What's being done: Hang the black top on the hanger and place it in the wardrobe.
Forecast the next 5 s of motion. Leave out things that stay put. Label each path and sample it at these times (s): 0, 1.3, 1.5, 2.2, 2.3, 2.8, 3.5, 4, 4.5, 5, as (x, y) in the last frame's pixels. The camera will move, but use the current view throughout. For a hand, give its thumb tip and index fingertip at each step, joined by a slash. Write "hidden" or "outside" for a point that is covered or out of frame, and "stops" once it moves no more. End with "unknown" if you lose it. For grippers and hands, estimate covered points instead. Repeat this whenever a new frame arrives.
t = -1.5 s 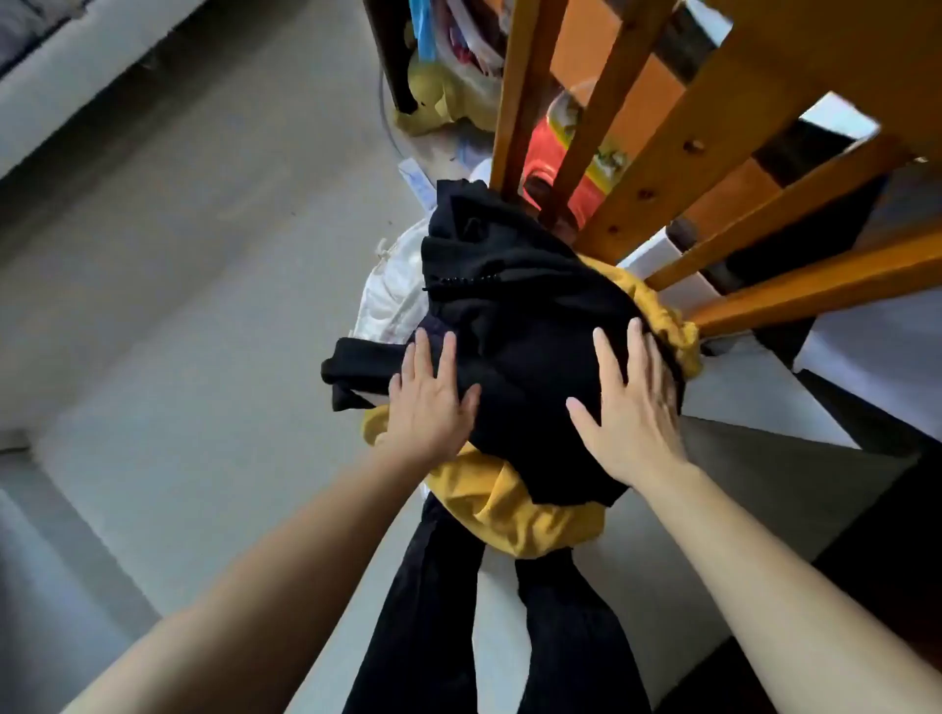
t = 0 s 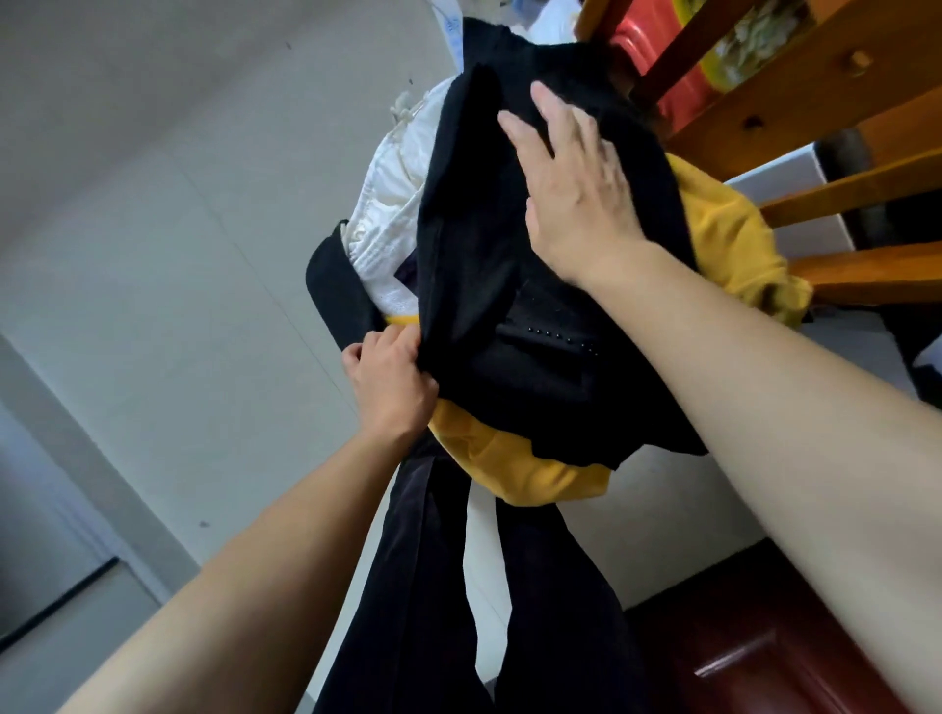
black long-sleeved top: (515, 287) (347, 701) hidden hidden hidden hidden hidden hidden hidden hidden
right hand: (556, 193)/(519, 103) (455, 613)/(585, 443) (484, 586)/(509, 532) unknown

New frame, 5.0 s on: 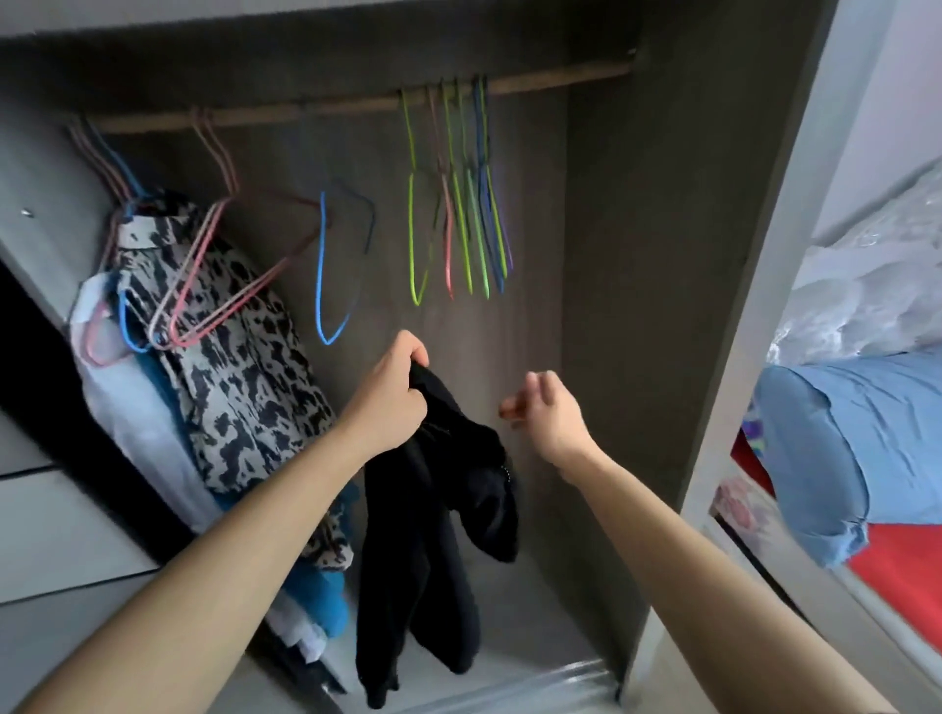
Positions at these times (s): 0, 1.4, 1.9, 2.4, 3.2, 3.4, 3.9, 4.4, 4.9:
black long-sleeved top: (427, 515) (431, 459) (370, 504) (391, 497) (361, 486) (386, 472) (441, 466) (468, 516) (573, 566)
purple wire hanger: (497, 228) (497, 228) (497, 228) (476, 191) (512, 181) (523, 158) (549, 140) (592, 347) (632, 452)
left hand: (397, 398)/(418, 367) (377, 333)/(383, 342) (368, 350)/(369, 359) (354, 351)/(357, 360) (355, 344)/(359, 349) (375, 340)/(377, 346) (414, 331)/(413, 339) (485, 376)/(485, 357) (567, 424)/(581, 426)
right hand: (525, 375)/(521, 397) (529, 272)/(530, 288) (476, 222)/(474, 248) (440, 212)/(447, 245) (510, 206)/(510, 217) (540, 185)/(541, 200) (566, 164)/(570, 181) (669, 372)/(656, 413) (797, 476)/(780, 531)

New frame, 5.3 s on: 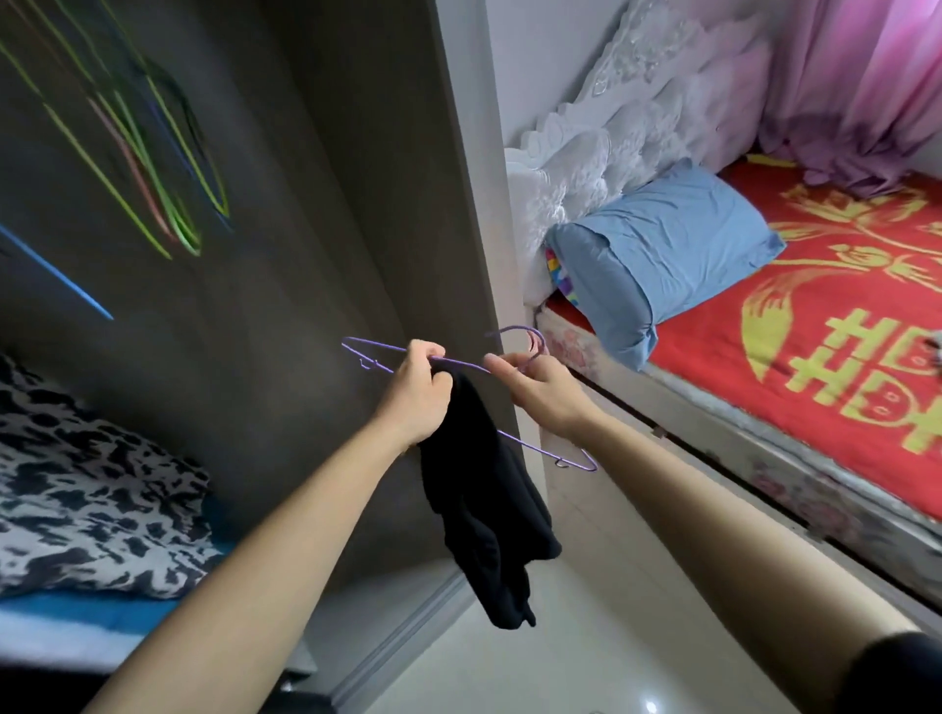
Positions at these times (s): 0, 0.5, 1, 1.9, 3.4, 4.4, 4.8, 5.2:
black long-sleeved top: (486, 493) (456, 507) (418, 450) (394, 594) (386, 595) (391, 606) (358, 589) (327, 559)
purple wire hanger: (474, 390) (497, 421) (496, 389) (606, 526) (498, 491) (507, 449) (460, 404) (459, 402)
left hand: (435, 373)/(441, 354) (428, 384)/(424, 341) (338, 392)/(385, 373) (391, 391)/(390, 397) (410, 434)/(428, 424) (408, 407)/(419, 395) (351, 392)/(359, 378) (337, 383)/(350, 372)
right hand: (489, 355)/(487, 385) (475, 406)/(487, 426) (468, 361)/(447, 361) (565, 453)/(546, 480) (463, 459)/(463, 471) (537, 418)/(518, 433) (504, 454)/(533, 489) (416, 474)/(418, 491)

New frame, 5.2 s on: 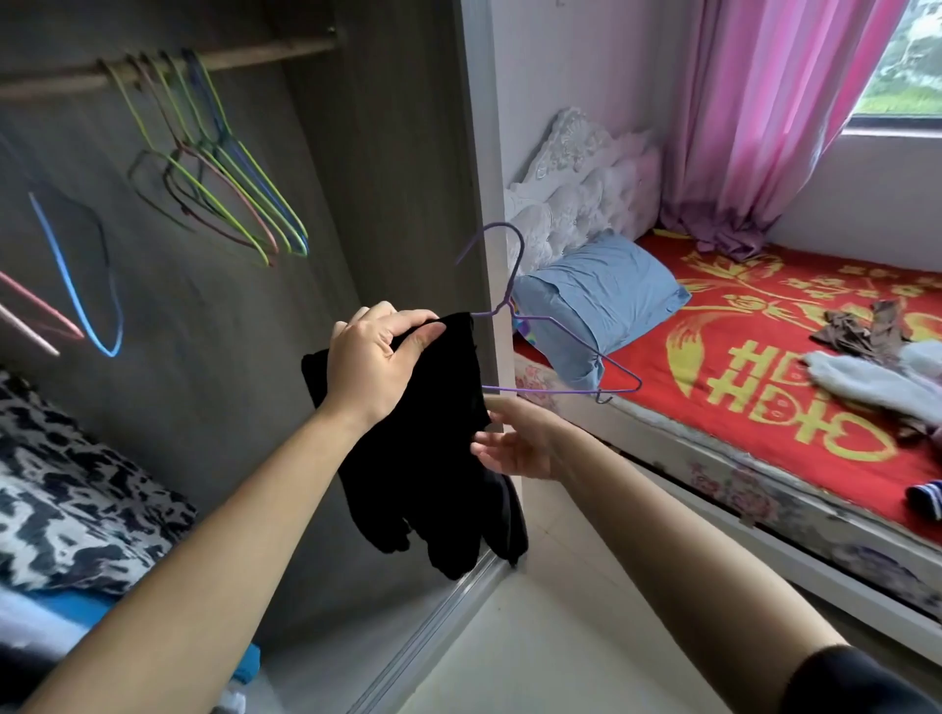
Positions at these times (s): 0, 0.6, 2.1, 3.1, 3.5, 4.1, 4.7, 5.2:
black long-sleeved top: (427, 449) (423, 460) (435, 458) (422, 477) (443, 466) (472, 483) (461, 442) (462, 383)
purple wire hanger: (503, 346) (451, 347) (413, 354) (395, 367) (446, 375) (463, 370) (471, 314) (461, 235)
left hand: (437, 322)/(439, 320) (398, 335)/(400, 331) (416, 319)/(373, 360) (393, 334)/(369, 372) (459, 350)/(440, 378) (451, 371)/(458, 365) (371, 329)/(381, 343) (355, 293)/(366, 276)
right hand: (467, 411)/(465, 428) (552, 411)/(560, 395) (577, 405)/(562, 402) (565, 405)/(555, 409) (511, 391)/(502, 398) (521, 379)/(510, 357) (529, 311)/(537, 321) (522, 223)/(530, 232)

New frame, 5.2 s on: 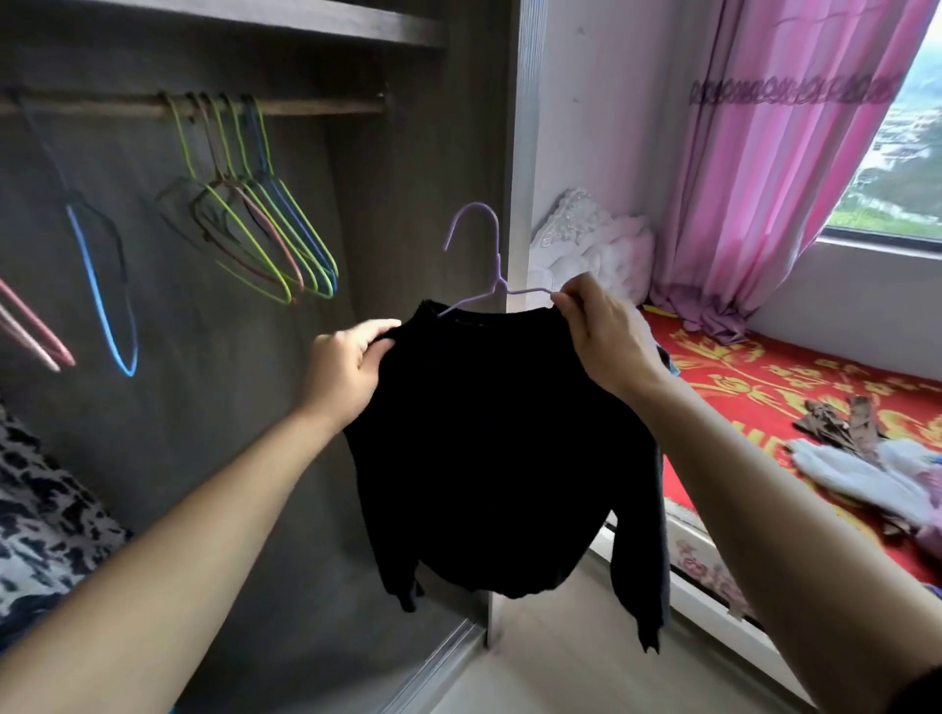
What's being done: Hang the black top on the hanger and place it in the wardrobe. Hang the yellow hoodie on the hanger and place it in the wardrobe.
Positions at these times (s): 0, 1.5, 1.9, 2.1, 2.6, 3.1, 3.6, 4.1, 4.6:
black long-sleeved top: (493, 449) (431, 336) (397, 227) (393, 233) (399, 257) (360, 254) (360, 254) hidden hidden
purple wire hanger: (497, 297) (406, 186) (379, 106) (381, 119) (389, 147) hidden hidden hidden hidden
left hand: (382, 342)/(394, 326) (371, 218)/(378, 215) (315, 167)/(300, 100) (306, 173)/(287, 100) (311, 179)/(287, 109) (342, 195)/(324, 153) (570, 334)/(564, 283) (920, 412)/(916, 344) outside
right hand: (561, 293)/(566, 302) (461, 192)/(475, 197) (426, 124)/(435, 138) (427, 149)/(424, 135) (417, 208)/(418, 171) (418, 228)/(427, 203) (706, 381)/(756, 340) outside outside

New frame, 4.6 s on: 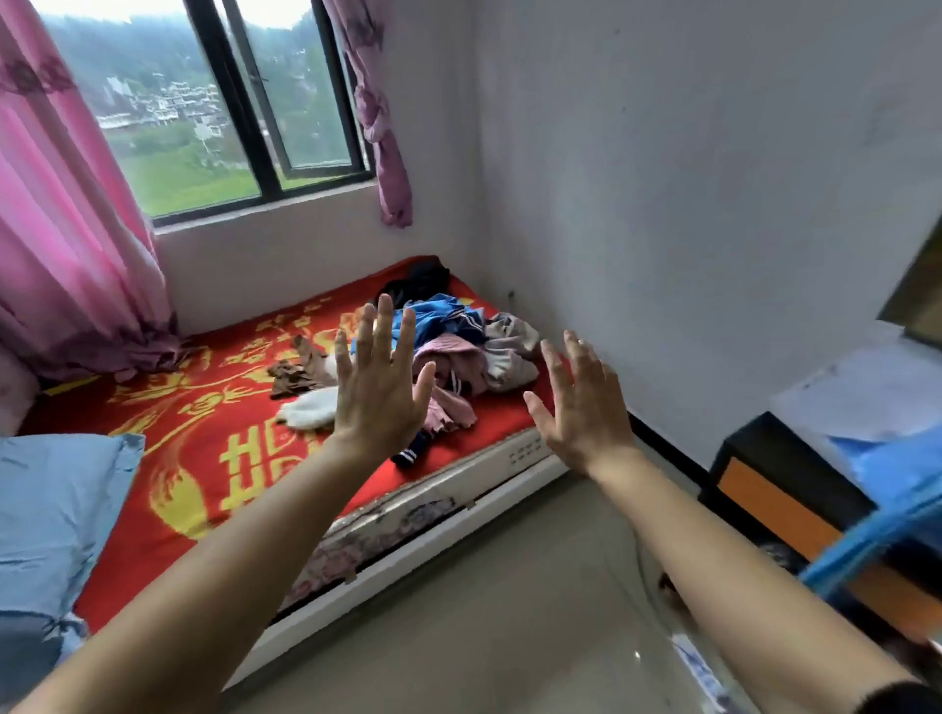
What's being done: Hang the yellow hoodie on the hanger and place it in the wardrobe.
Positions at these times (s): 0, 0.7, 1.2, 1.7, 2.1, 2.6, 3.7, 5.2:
left hand: (430, 365)/(405, 313) outside outside outside outside outside outside unknown
right hand: (531, 396)/(549, 346) outside outside outside outside outside unknown

